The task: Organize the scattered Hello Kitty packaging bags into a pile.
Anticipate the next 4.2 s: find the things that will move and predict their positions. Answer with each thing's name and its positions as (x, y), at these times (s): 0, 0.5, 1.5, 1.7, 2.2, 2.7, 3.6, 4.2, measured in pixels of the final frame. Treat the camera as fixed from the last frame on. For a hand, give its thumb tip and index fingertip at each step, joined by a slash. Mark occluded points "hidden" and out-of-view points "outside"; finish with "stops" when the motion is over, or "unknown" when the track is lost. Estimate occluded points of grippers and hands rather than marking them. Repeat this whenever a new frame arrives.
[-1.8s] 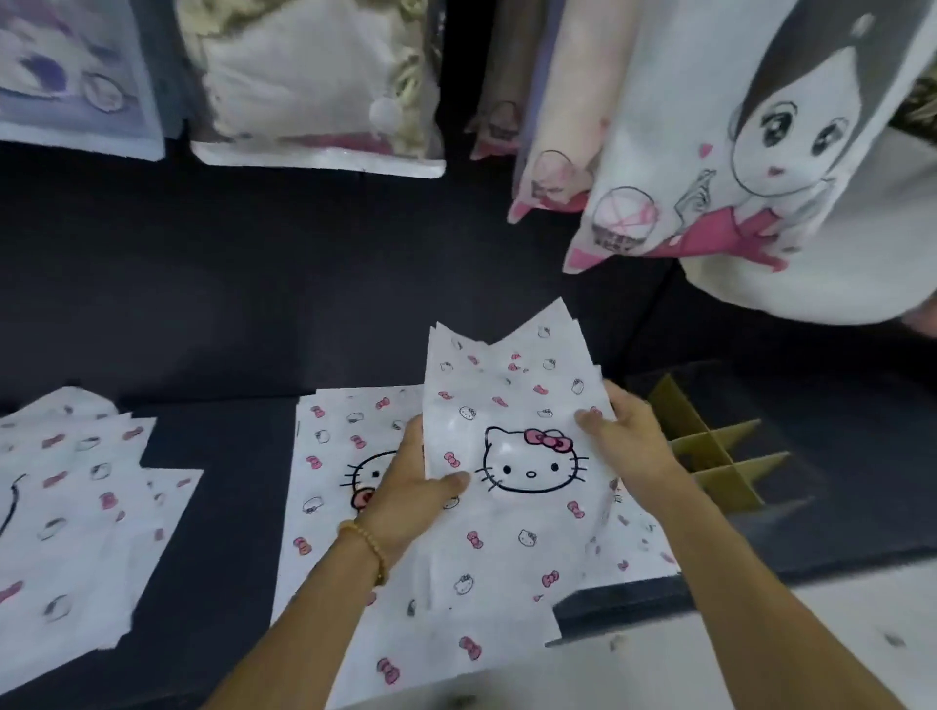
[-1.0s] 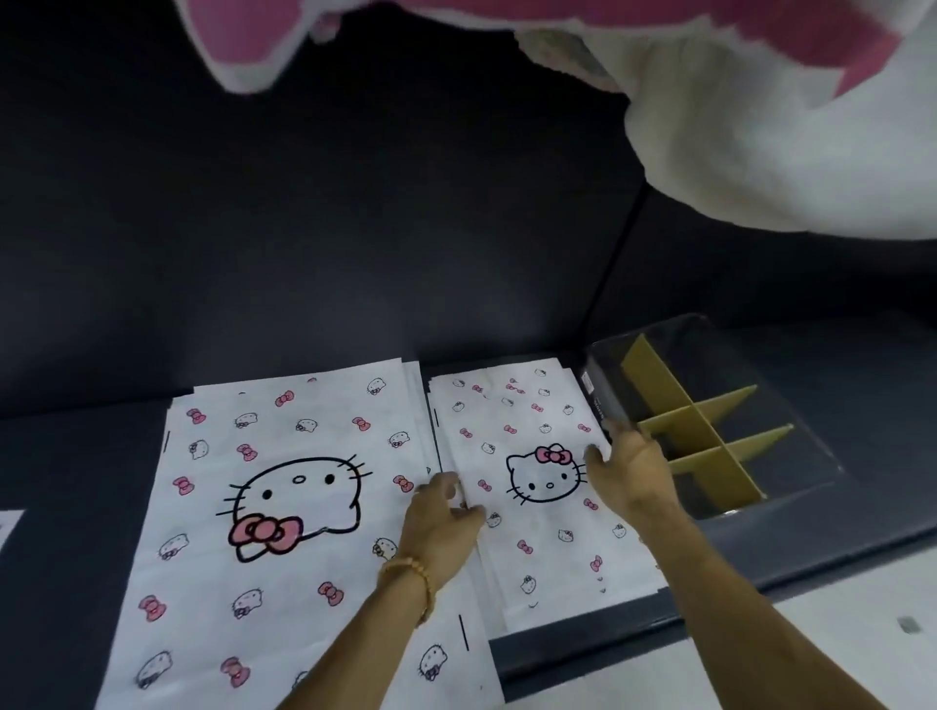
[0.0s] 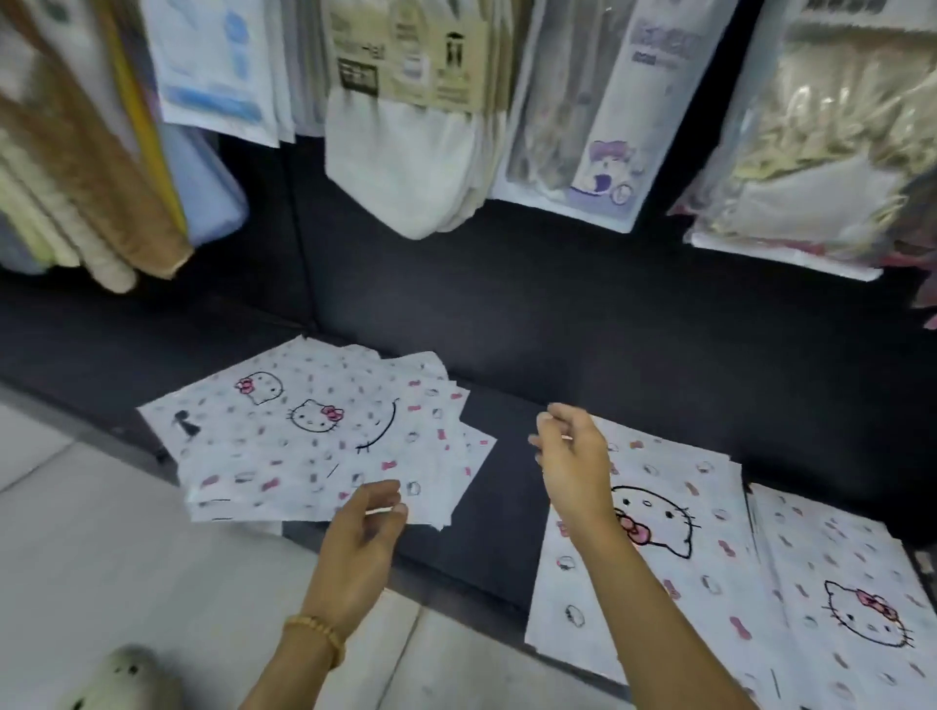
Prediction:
small Hello Kitty bags: (293, 447) (293, 447) (265, 499) (267, 507) (220, 513) (187, 478) (195, 506) (420, 446)
left hand: (401, 508)/(405, 488) (232, 502)/(224, 488) (212, 486)/(226, 472) (196, 486)/(213, 478) (138, 518)/(149, 505) (122, 432)/(152, 450) (155, 487)/(165, 459) (357, 403)/(358, 398)
right hand: (544, 413)/(543, 402) (328, 440)/(341, 432) (255, 465)/(270, 431) (243, 460)/(251, 431) (221, 408)/(235, 425) (171, 468)/(196, 480) (209, 403)/(220, 415) (462, 401)/(451, 386)

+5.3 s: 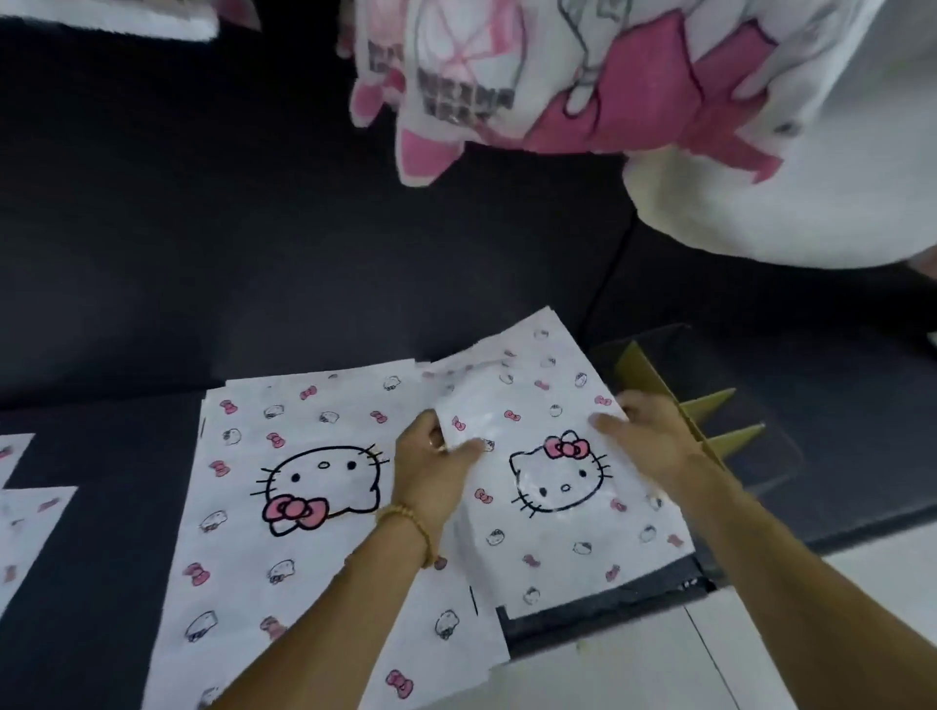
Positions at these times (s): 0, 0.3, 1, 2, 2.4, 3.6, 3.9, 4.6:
small Hello Kitty bags: (556, 468) (547, 496) (531, 482) stops
left hand: (482, 445)/(472, 426) (479, 466)/(474, 464) (406, 469)/(409, 451) outside outside outside outside unknown
right hand: (592, 416)/(594, 417) (578, 438)/(582, 444) (510, 385)/(515, 375) outside outside outside outside outside

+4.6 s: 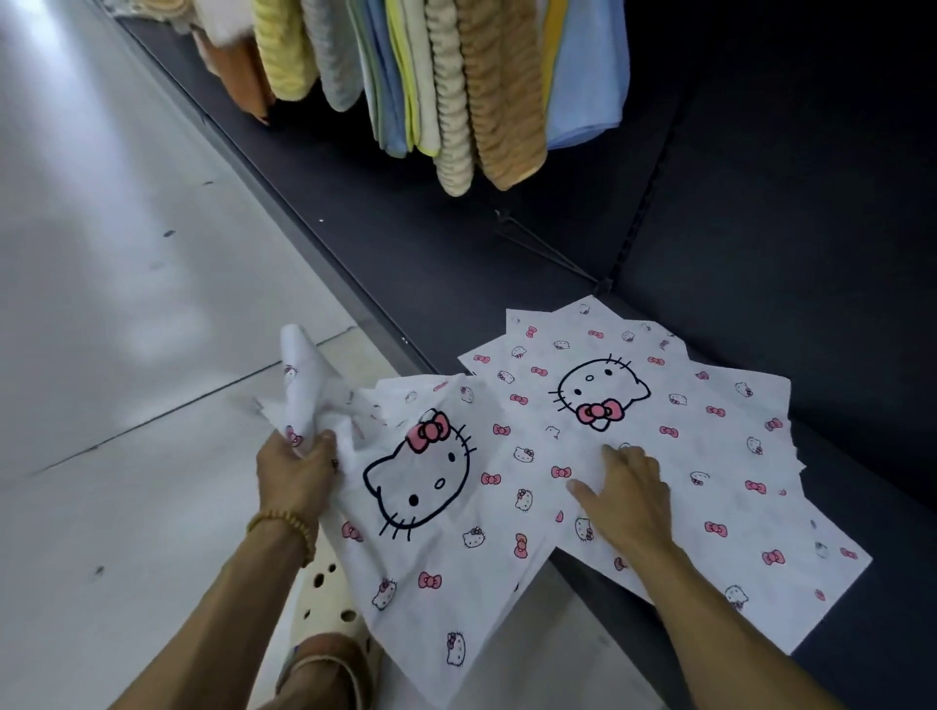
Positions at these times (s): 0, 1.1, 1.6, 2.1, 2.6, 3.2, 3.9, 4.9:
large Hello Kitty bags: (425, 505) (506, 448) (481, 489) (518, 459) (649, 522) outside outside outside
left hand: (324, 431)/(322, 426) (414, 385)/(432, 392) (466, 395)/(473, 401) (485, 434)/(494, 372) (581, 405)/(577, 361) outside outside outside
right hand: (573, 472)/(605, 440) (535, 422)/(538, 451) (473, 519)/(488, 527) (713, 431)/(731, 395) (870, 519)/(891, 476) outside outside outside

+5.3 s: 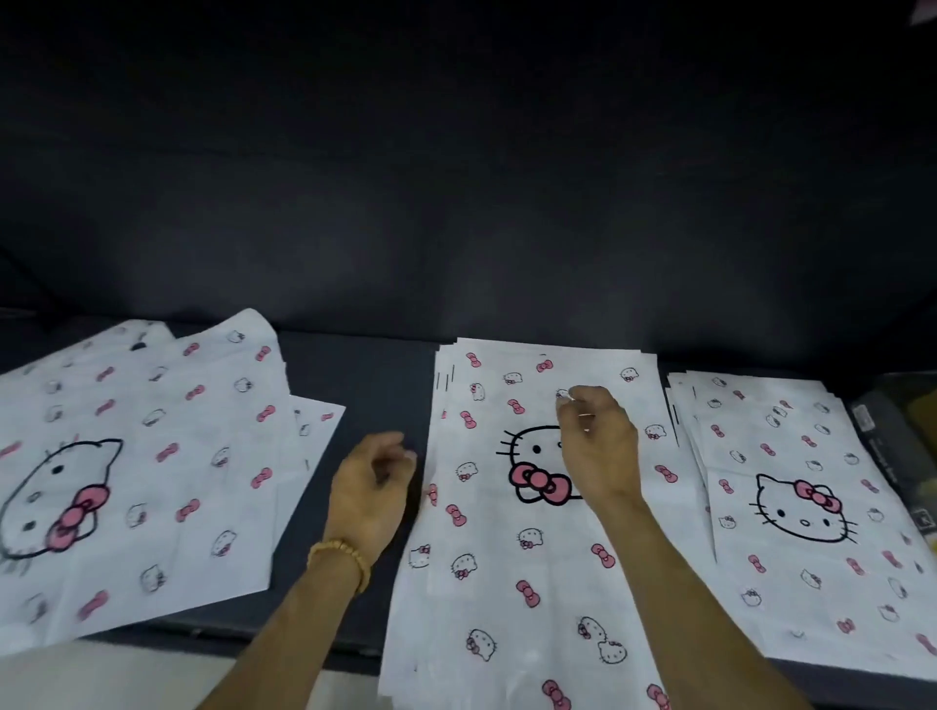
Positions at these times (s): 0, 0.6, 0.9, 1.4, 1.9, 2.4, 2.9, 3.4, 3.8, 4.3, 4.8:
large Hello Kitty bags: (132, 483) (132, 483) (132, 483) (151, 497) (45, 586) outside outside outside outside outside outside
left hand: (407, 454)/(406, 434) outside outside outside outside outside outside outside outside outside outside
right hand: (566, 397)/(566, 392) (153, 468)/(152, 451) outside/(10, 507) (29, 577)/(53, 549) (18, 596)/(68, 527) (44, 573)/(62, 490) (2, 611)/(15, 582) outside outside (24, 567)/(73, 491) (42, 559)/(71, 553)

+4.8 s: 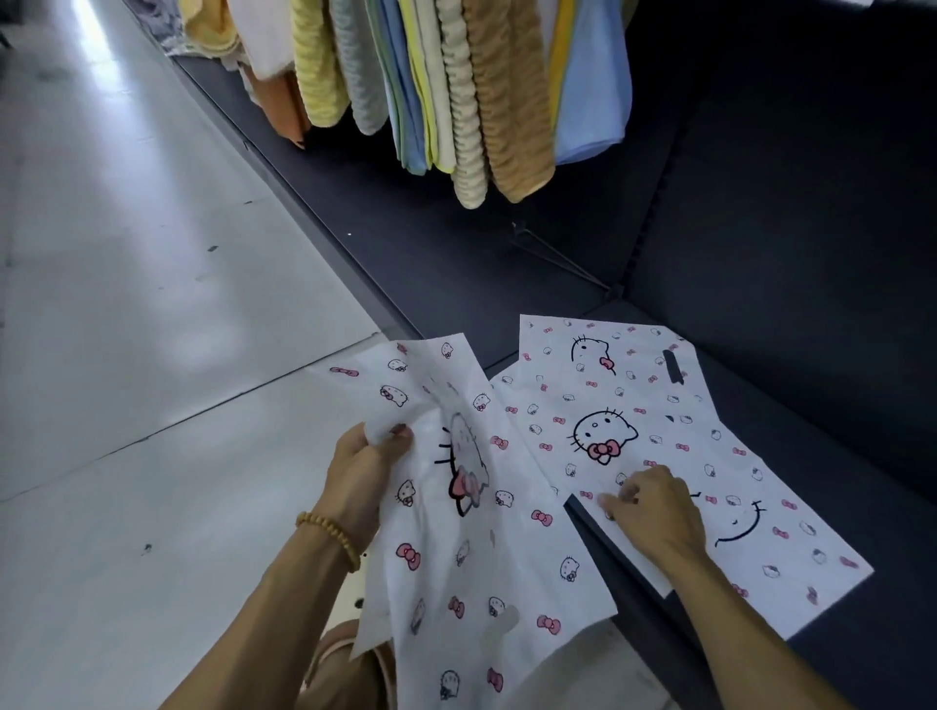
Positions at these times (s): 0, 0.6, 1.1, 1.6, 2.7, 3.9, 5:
large Hello Kitty bags: (468, 520) (508, 518) (813, 698) outside outside outside outside
left hand: (409, 434)/(420, 423) (415, 410)/(432, 400) (651, 466)/(631, 376) outside outside (642, 576)/(649, 569) (491, 428)/(468, 422)
right hand: (606, 490)/(621, 500) (596, 454)/(579, 440) outside outside outside outside/(933, 612) (644, 445)/(639, 476)

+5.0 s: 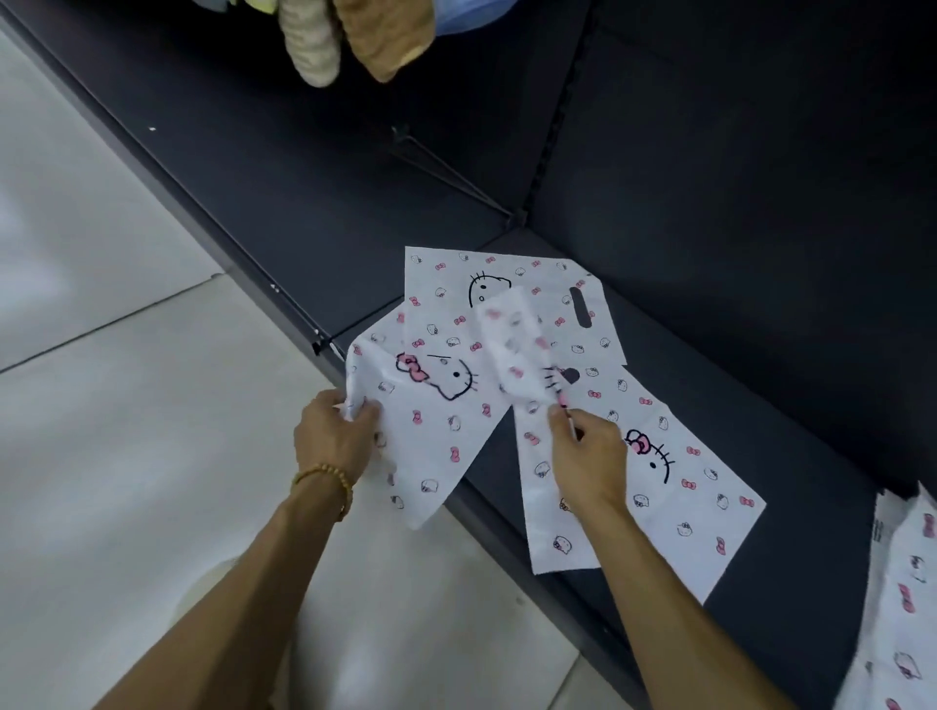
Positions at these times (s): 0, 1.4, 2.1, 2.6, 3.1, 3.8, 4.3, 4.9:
small Hello Kitty bags: (542, 410) (481, 467) (482, 489) (483, 482) (483, 471) (492, 475) (497, 495) (489, 493)
left hand: (373, 399)/(344, 393) (408, 478)/(389, 464) (430, 432)/(430, 447) (362, 430)/(386, 445) (398, 466)/(392, 464) (430, 458)/(433, 471) (407, 436)/(431, 441) (422, 487)/(430, 471)
right hand: (557, 406)/(552, 443) (590, 477)/(594, 482) (453, 467)/(458, 479) (493, 350)/(536, 317) (556, 364)/(560, 367) (513, 450)/(505, 470) (532, 471)/(590, 424) (556, 481)/(568, 473)

